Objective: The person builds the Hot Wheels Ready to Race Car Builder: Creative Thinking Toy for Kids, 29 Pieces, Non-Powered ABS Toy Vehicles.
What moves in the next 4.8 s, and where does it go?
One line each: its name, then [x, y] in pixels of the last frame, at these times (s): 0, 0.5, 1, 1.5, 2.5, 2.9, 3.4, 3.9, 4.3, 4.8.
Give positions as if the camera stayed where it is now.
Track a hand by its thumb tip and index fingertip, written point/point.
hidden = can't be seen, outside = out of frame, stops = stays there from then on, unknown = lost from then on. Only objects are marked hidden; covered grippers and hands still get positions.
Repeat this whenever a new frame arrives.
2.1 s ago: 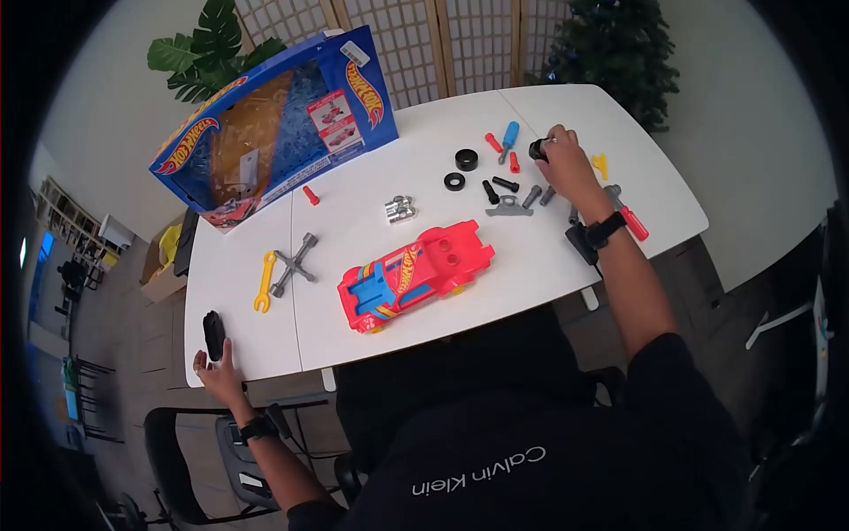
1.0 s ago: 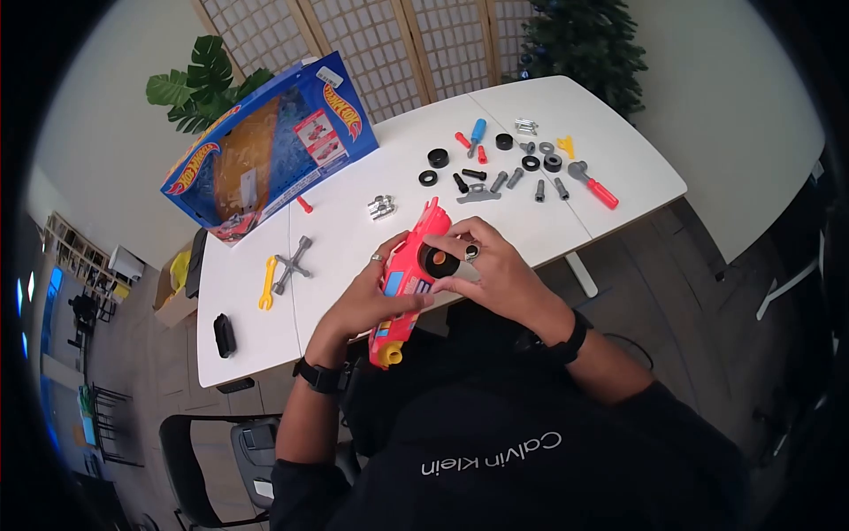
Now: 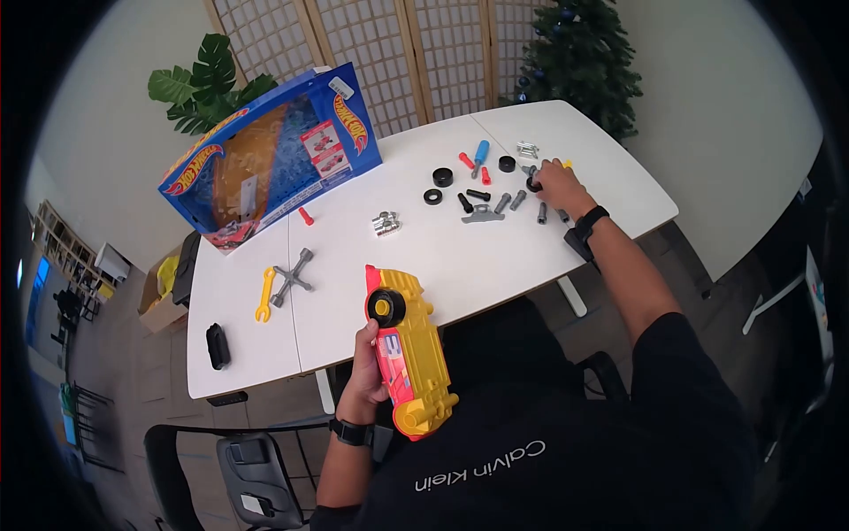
large black tire: [386, 308] [390, 310] [380, 321] [377, 325] [383, 334] [381, 333] [369, 333] [370, 324] [380, 317] [382, 315]
black wheel rim ring: [533, 183] [448, 226] [371, 325] [375, 326] [382, 335] [376, 335] [367, 334] [369, 325] [380, 317] [383, 315]
black bolt: [479, 194] [479, 194] [479, 194] [479, 194] [479, 194] [479, 194] [479, 194] [479, 194] [454, 175] [363, 323]
left hand: [368, 312]/[419, 304] [375, 323]/[413, 313] [364, 333]/[392, 307] [367, 333]/[386, 309] [379, 343]/[379, 310] [366, 338]/[381, 312] [350, 334]/[379, 315] [344, 327]/[386, 315] [352, 322]/[378, 310] [361, 322]/[368, 308]
right hand: [542, 191]/[538, 185] [455, 243]/[445, 212] [380, 335]/[361, 312] [377, 313]/[376, 301] [374, 312]/[395, 317] [379, 329]/[380, 315] [387, 304]/[391, 295] [488, 194]/[490, 184] [461, 179]/[462, 166] [386, 313]/[372, 311]

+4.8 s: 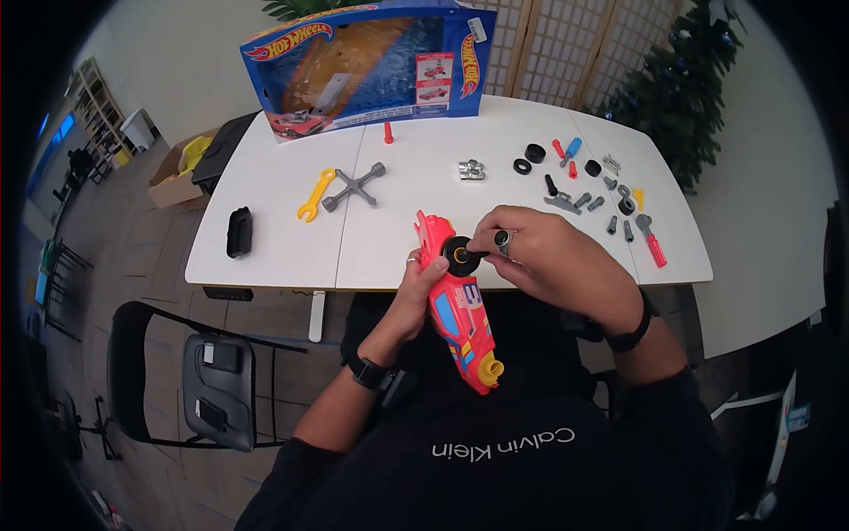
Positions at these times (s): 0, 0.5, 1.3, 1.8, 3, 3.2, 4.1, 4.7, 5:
red and yellow toy car body: [458, 304] [460, 304] [461, 305] [460, 305] [444, 264] [446, 292] [457, 303] stops
large black tire: [459, 256] [461, 256] [465, 259] [465, 259] [387, 262] [399, 256] [416, 261] [426, 265] [427, 263]
large black tire: [535, 153] [535, 153] [535, 153] [535, 153] [535, 153] [535, 153] [487, 209] [468, 259] [458, 261]
left hand: [442, 255]/[440, 244] [444, 253]/[442, 246] [448, 256]/[443, 246] [450, 258]/[445, 245] [373, 263]/[409, 229] [399, 250]/[442, 243] [420, 246]/[441, 235] [430, 261]/[444, 242] [434, 267]/[439, 238]
right hand: [499, 253]/[488, 245] [479, 254]/[473, 232] [472, 270]/[484, 256] [493, 262]/[489, 249] [461, 324]/[492, 271] [502, 234]/[514, 220] [503, 229]/[483, 189] [478, 282]/[470, 231] [490, 222]/[486, 185]

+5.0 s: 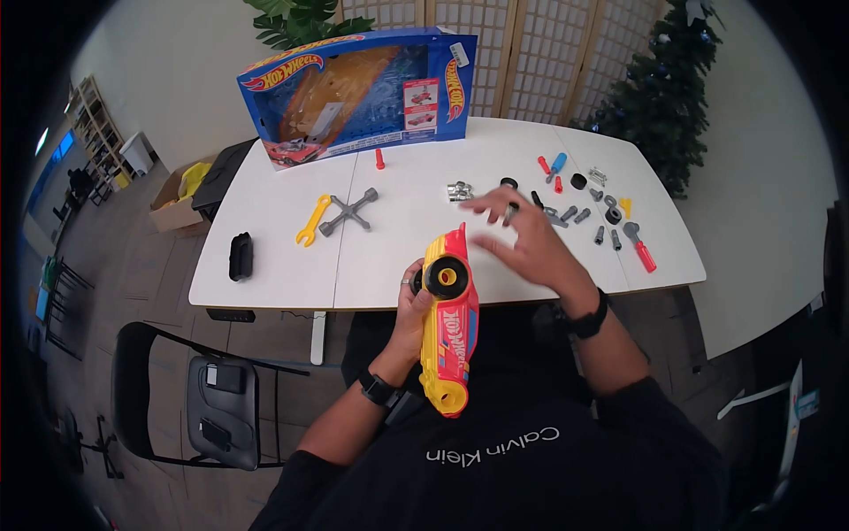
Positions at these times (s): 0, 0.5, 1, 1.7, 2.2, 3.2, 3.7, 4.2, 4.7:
red and yellow toy car body: [448, 323] [437, 313] [436, 313] [440, 307] stops
large black tire: [418, 281] [407, 274] [400, 275] stops
large black tire: [447, 277] [432, 266] [433, 267] [443, 273] [440, 268] [436, 260] [439, 261] [444, 265] [448, 269]
black wheel rim ring: [508, 183] [507, 185] [434, 265] [449, 271] [443, 267] [438, 257] [442, 260] [448, 263] [453, 269]
black bolt: [537, 199] [537, 199] [537, 199] [537, 199] [535, 196] [455, 254] [447, 260] [451, 264] [459, 269]
left hand: [424, 284]/[429, 257] [411, 272]/[419, 254] [415, 271]/[412, 248] [436, 286]/[401, 249] [429, 278]/[409, 249] [423, 270]/[405, 251] [426, 273]/[404, 251] [433, 276]/[407, 250] [438, 280]/[404, 248]
right hand: [472, 239]/[468, 205] [510, 190]/[505, 176] [445, 286]/[429, 247] [431, 265]/[468, 269] [536, 194]/[552, 193] [477, 258]/[464, 245] [444, 270]/[457, 257] [461, 264]/[470, 245] [468, 271]/[475, 257]

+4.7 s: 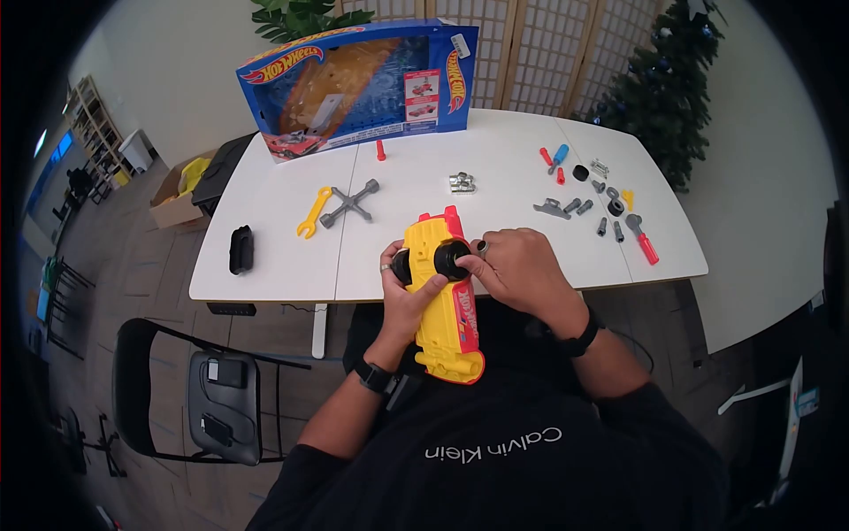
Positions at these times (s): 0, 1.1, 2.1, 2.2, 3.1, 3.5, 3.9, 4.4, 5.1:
red and yellow toy car body: [443, 297] [437, 285] [456, 246] [464, 245] [481, 243] [475, 242] [479, 242] stops
large black tire: [451, 259] [462, 267] [419, 240] [429, 242] hidden hidden hidden hidden [426, 231]
black wheel rim ring: [456, 259] hidden [419, 239] [428, 240] hidden hidden hidden hidden hidden
black bolt: [462, 259] hidden [424, 237] [435, 238] hidden hidden hidden hidden hidden
small black tire: [580, 173] [580, 173] [580, 173] [580, 173] [585, 173] [571, 170] [527, 242] [514, 245] [519, 242]
left hand: [441, 270]/[406, 238] [458, 284]/[394, 241] [441, 264]/[377, 228] [445, 267]/[381, 227] [483, 266]/[480, 222] [483, 263]/[479, 220] [482, 263]/[481, 220] [490, 268]/[479, 221] [518, 267]/[493, 221]
right hand: [471, 261]/[478, 246] [477, 258]/[478, 262] [504, 273]/[502, 231] [511, 265]/[509, 227] [583, 181]/[586, 166] [580, 170]/[576, 157] [539, 251]/[531, 224] [566, 228]/[567, 205] [577, 239]/[580, 229]

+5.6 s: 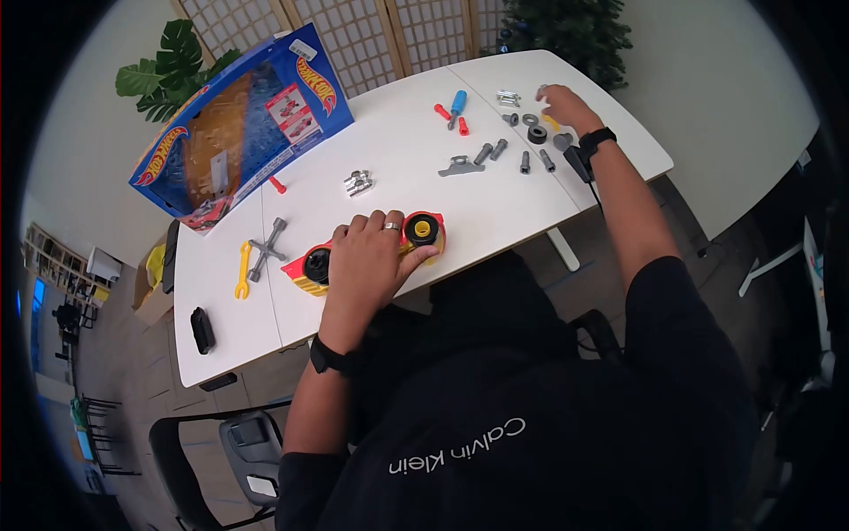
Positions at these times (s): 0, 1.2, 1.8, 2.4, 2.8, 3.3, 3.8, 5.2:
red and yellow toy car body: [371, 252] [362, 255] [357, 257] [362, 255] [360, 256] stops
small black tire: [422, 230] [408, 235] [410, 232] [411, 228] [408, 230] [405, 233] [399, 236] [400, 238]
gray wheel rim ring: [531, 119] [407, 232] [411, 228] [414, 225] [411, 226] [409, 229] [403, 232] hidden
gray bolt: [525, 162] [525, 162] [525, 162] [525, 162] [517, 154] [427, 208] [411, 219] hidden
right hand: [544, 109]/[538, 98] [432, 231]/[406, 216] [439, 259]/[402, 225] [548, 159]/[539, 140] [522, 166]/[520, 157] [428, 222]/[421, 207] [417, 225]/[406, 215] [413, 225]/[424, 213]

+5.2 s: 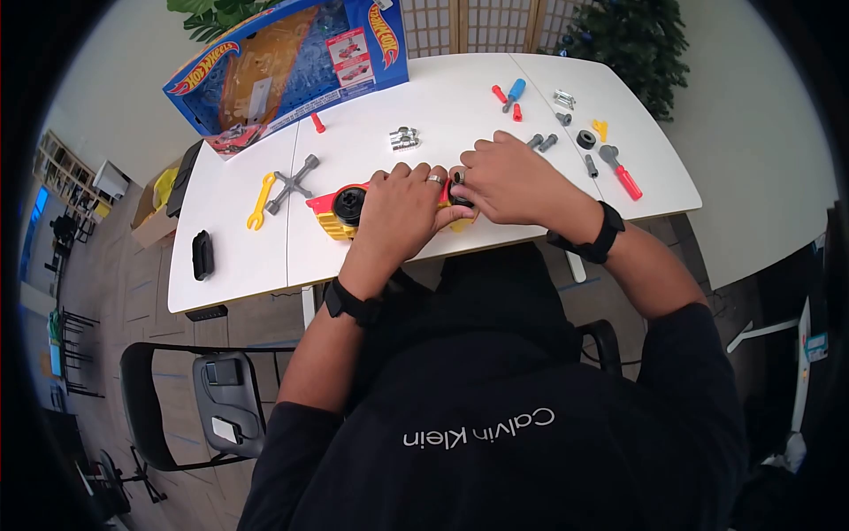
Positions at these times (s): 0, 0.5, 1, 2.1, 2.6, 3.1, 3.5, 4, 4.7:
red and yellow toy car body: [394, 207] [393, 209] [396, 206] [455, 204] stops
large black tire: [352, 204] [351, 205] [349, 203] [503, 230] [499, 232] [494, 233] [491, 235] [494, 233] hidden
small black tire: [459, 194] [458, 195] [462, 195] [412, 242] [408, 245] [402, 250] [402, 251] hidden hidden
small black wheel with gray rim: [585, 139] [585, 139] [585, 139] [585, 139] [586, 134] [558, 115] [513, 116] [513, 116] [425, 83]
left hand: [469, 211]/[436, 177] [468, 213]/[439, 176] [452, 223]/[437, 174] [429, 225]/[400, 193] [425, 227]/[400, 198] [424, 229]/[400, 198] [423, 229]/[401, 197] [422, 229]/[399, 199] [419, 237]/[399, 206]
right hand: [464, 188]/[476, 179] [463, 202]/[478, 190] [454, 184]/[483, 187] [506, 220]/[491, 171] [584, 140]/[581, 123] [567, 101]/[556, 108] [551, 118]/[552, 132] [518, 87]/[526, 84] [425, 89]/[425, 83]

